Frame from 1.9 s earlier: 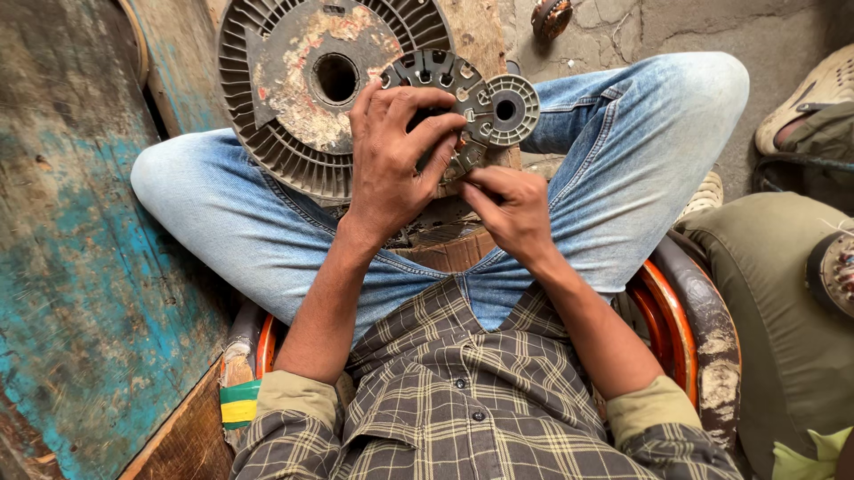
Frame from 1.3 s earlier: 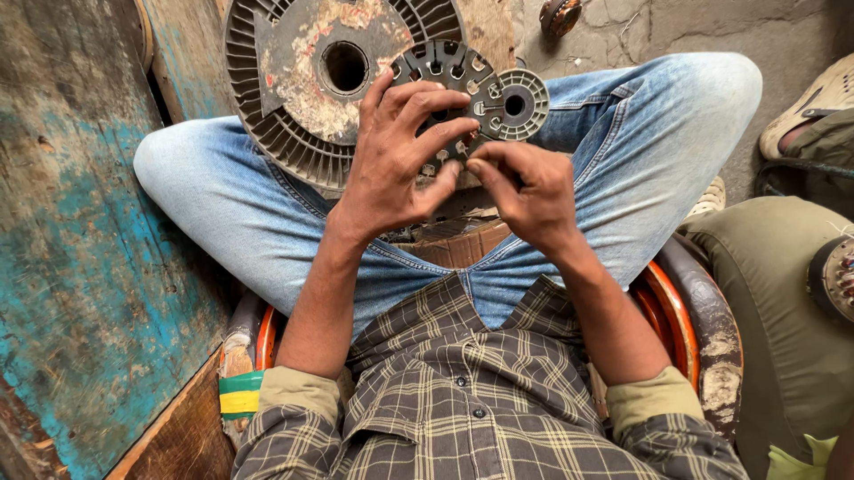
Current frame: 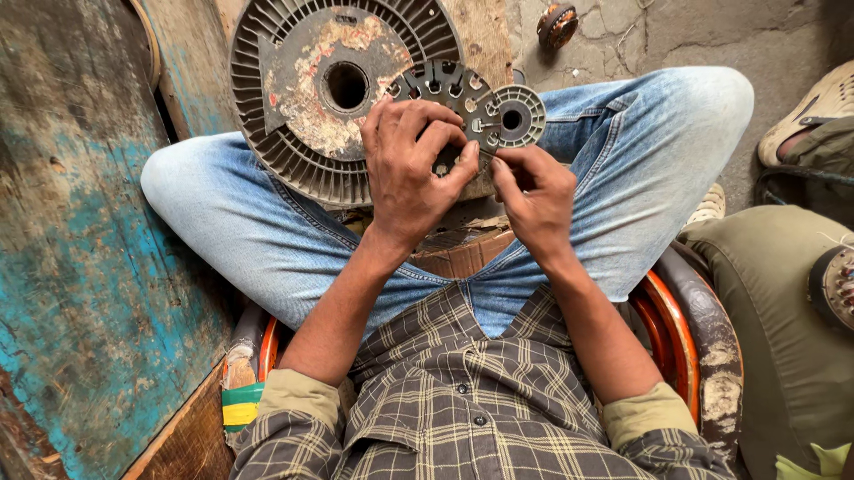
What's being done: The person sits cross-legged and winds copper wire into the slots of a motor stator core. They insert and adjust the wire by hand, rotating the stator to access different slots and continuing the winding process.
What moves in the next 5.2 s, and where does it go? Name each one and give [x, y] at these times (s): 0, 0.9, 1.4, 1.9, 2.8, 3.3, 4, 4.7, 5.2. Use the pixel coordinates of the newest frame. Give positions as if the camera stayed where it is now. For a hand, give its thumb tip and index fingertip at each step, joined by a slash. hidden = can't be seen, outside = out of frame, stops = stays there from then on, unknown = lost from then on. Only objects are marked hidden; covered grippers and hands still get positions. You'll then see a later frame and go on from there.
grey plastic spool of copper wire: [511, 119] [511, 119] [511, 119] [511, 119] [511, 119] [511, 119] [535, 100] [540, 104] [545, 85]
left hand: [472, 145]/[457, 144] [468, 141]/[456, 141] [467, 142]/[456, 140] [457, 158]/[463, 140] [468, 151]/[462, 147] [464, 147]/[457, 143] stops
right hand: [497, 162]/[495, 159] [479, 190]/[480, 184] [476, 195]/[476, 188] [482, 172]/[488, 169] [487, 146]/[491, 138] [528, 109]/[532, 105] [535, 122]/[544, 122] [529, 134]/[530, 79] [562, 114]/[559, 58]

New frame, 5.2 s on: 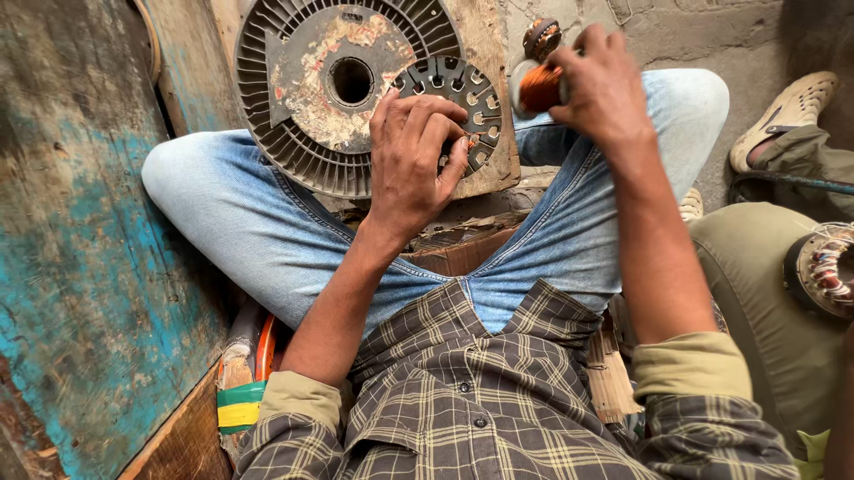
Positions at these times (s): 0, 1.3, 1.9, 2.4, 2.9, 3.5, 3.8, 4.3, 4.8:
grey plastic spool of copper wire: [542, 88] [765, 28] [524, 112] [546, 103] [543, 107] [502, 99] [504, 92] stops
left hand: [463, 141]/[456, 141] [463, 138]/[459, 134] [465, 139]/[461, 132] [466, 137]/[462, 130] [472, 139]/[464, 135] [464, 143]/[459, 137] [470, 140]/[463, 133] [481, 142]/[472, 134] [472, 135]/[472, 122]
right hand: [558, 116]/[556, 62] [710, 91]/[733, 13] [492, 149]/[501, 92] [521, 143]/[515, 130] [550, 136]/[527, 74] [483, 126]/[469, 90] [519, 84]/[514, 60] [500, 153]/[506, 144] [481, 171]/[480, 159]

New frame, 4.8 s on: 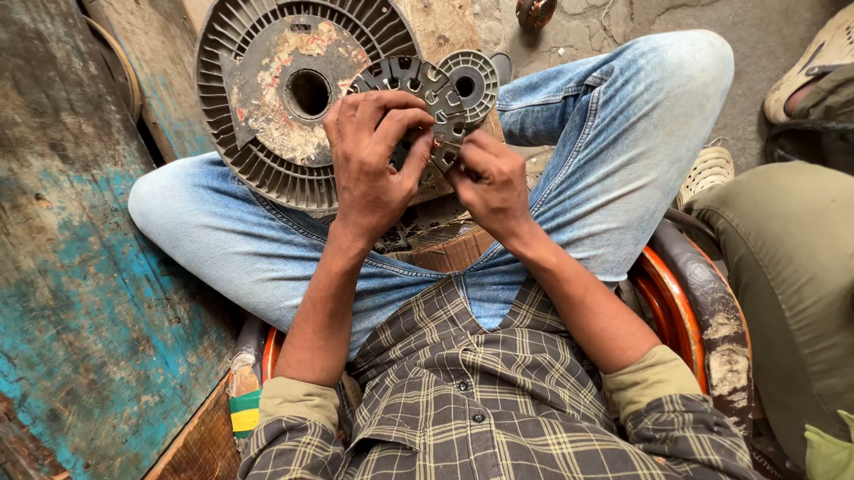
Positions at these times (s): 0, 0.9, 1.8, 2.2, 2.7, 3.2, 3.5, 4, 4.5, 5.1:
left hand: [430, 135]/[427, 122] [425, 138]/[423, 122] [432, 142]/[425, 138] [435, 151]/[435, 139] [430, 143]/[430, 131] [430, 142]/[429, 129] [428, 148]/[425, 121] [430, 146]/[424, 140] [425, 139]/[422, 127] [427, 139]/[424, 128]
right hand: [452, 168]/[448, 156] [441, 171]/[441, 166] [485, 143]/[486, 141] [473, 147]/[472, 145] [446, 189]/[444, 182] [435, 165]/[435, 160] [429, 134]/[432, 123] [468, 152]/[467, 152] [441, 176]/[437, 170] [443, 176]/[440, 172]

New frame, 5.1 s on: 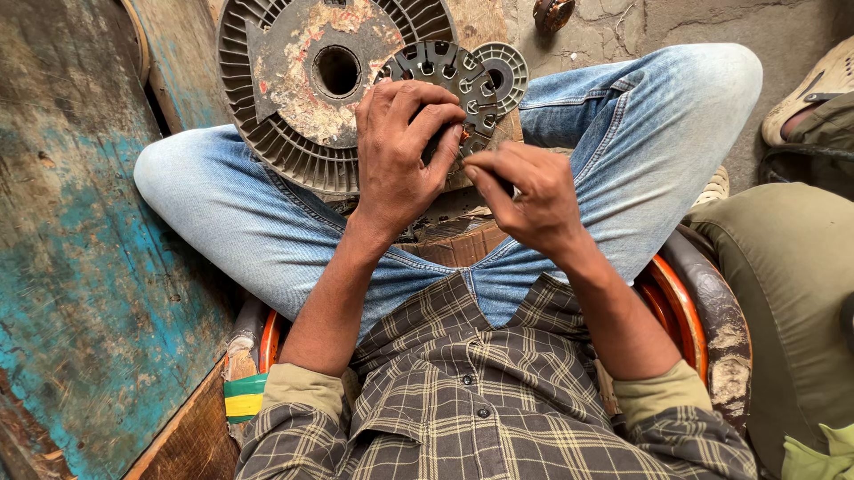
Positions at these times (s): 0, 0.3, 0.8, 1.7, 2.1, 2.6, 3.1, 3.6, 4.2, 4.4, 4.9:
left hand: [460, 130]/[459, 118] [455, 145]/[460, 118] [467, 136]/[458, 132] [441, 129]/[455, 123] [451, 145]/[463, 140] [455, 144]/[460, 140] [467, 138]/[456, 136] [457, 136]/[455, 112] [463, 143]/[457, 113] [469, 143]/[460, 132] [468, 138]/[457, 129]
right hand: [471, 170]/[468, 165] [462, 132]/[462, 124] [497, 140]/[498, 133] [474, 180]/[474, 176] [478, 171]/[478, 169] [472, 167]/[477, 163] [476, 170]/[476, 160] [477, 170]/[478, 162] [463, 121]/[473, 113] [480, 121]/[487, 111] [501, 145]/[504, 141]

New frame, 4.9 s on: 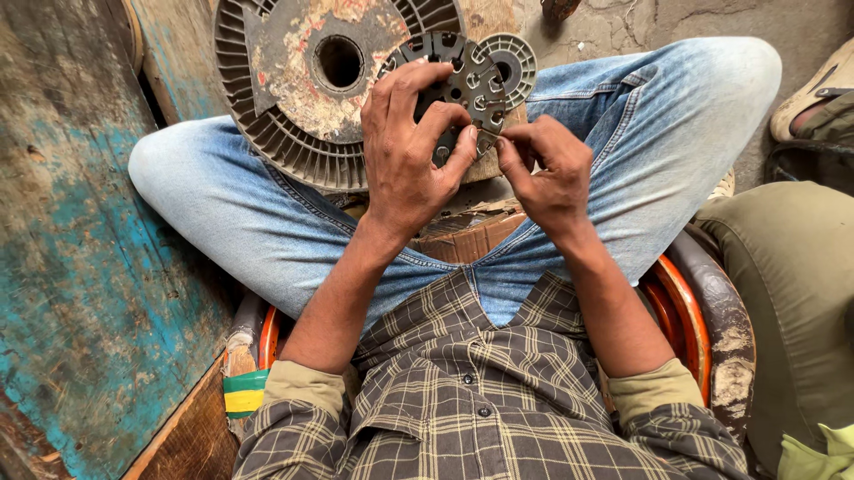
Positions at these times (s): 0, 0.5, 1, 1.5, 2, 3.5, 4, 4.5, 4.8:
left hand: [472, 134]/[460, 125] [458, 119]/[457, 105] [461, 121]/[458, 106] [461, 120]/[458, 106] [467, 136]/[458, 127] [466, 126]/[458, 115] [467, 126]/[457, 115] [464, 134]/[461, 117] [462, 166]/[465, 119]
right hand: [504, 141]/[507, 138] [476, 175]/[475, 168] [483, 171]/[482, 165] [465, 141]/[481, 136] [480, 126]/[496, 117] [470, 174]/[462, 164] [482, 170]/[485, 164] [477, 169]/[484, 163] [479, 163]/[488, 159]

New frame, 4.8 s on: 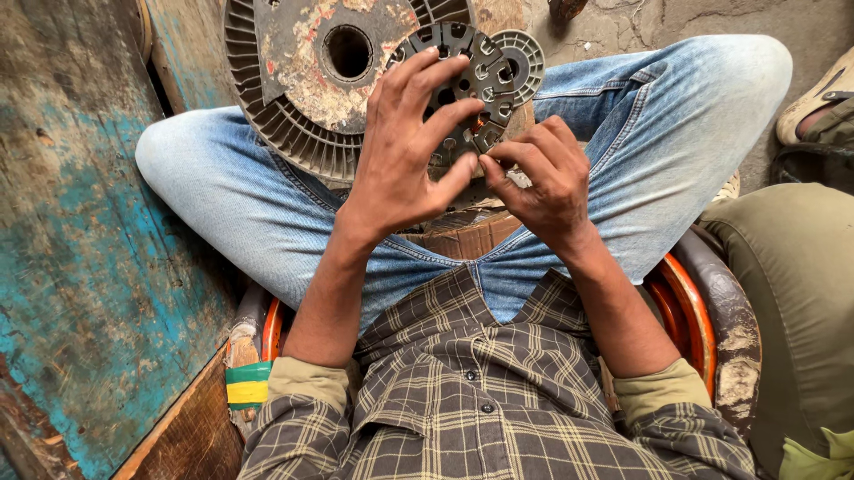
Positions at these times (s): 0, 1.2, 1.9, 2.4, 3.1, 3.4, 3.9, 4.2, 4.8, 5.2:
grey plastic spool of copper wire: [511, 67] [517, 69] [543, 82] [564, 93] [517, 104] stops
left hand: [468, 159]/[472, 111] [457, 118]/[453, 109] [452, 115]/[450, 107] [457, 110]/[453, 104] [472, 116]/[462, 108] [485, 116]/[473, 102] [478, 117]/[472, 106] [477, 116]/[471, 111] [470, 109]/[463, 96] [471, 111]/[463, 99]
right hand: [485, 157]/[495, 153] [511, 105]/[487, 38] [607, 350]/[607, 236] [527, 114]/[570, 31] [501, 150]/[523, 105] [494, 119]/[500, 104] [511, 133]/[514, 127] [508, 133]/[511, 124] [476, 174]/[477, 165] [475, 157]/[479, 146]

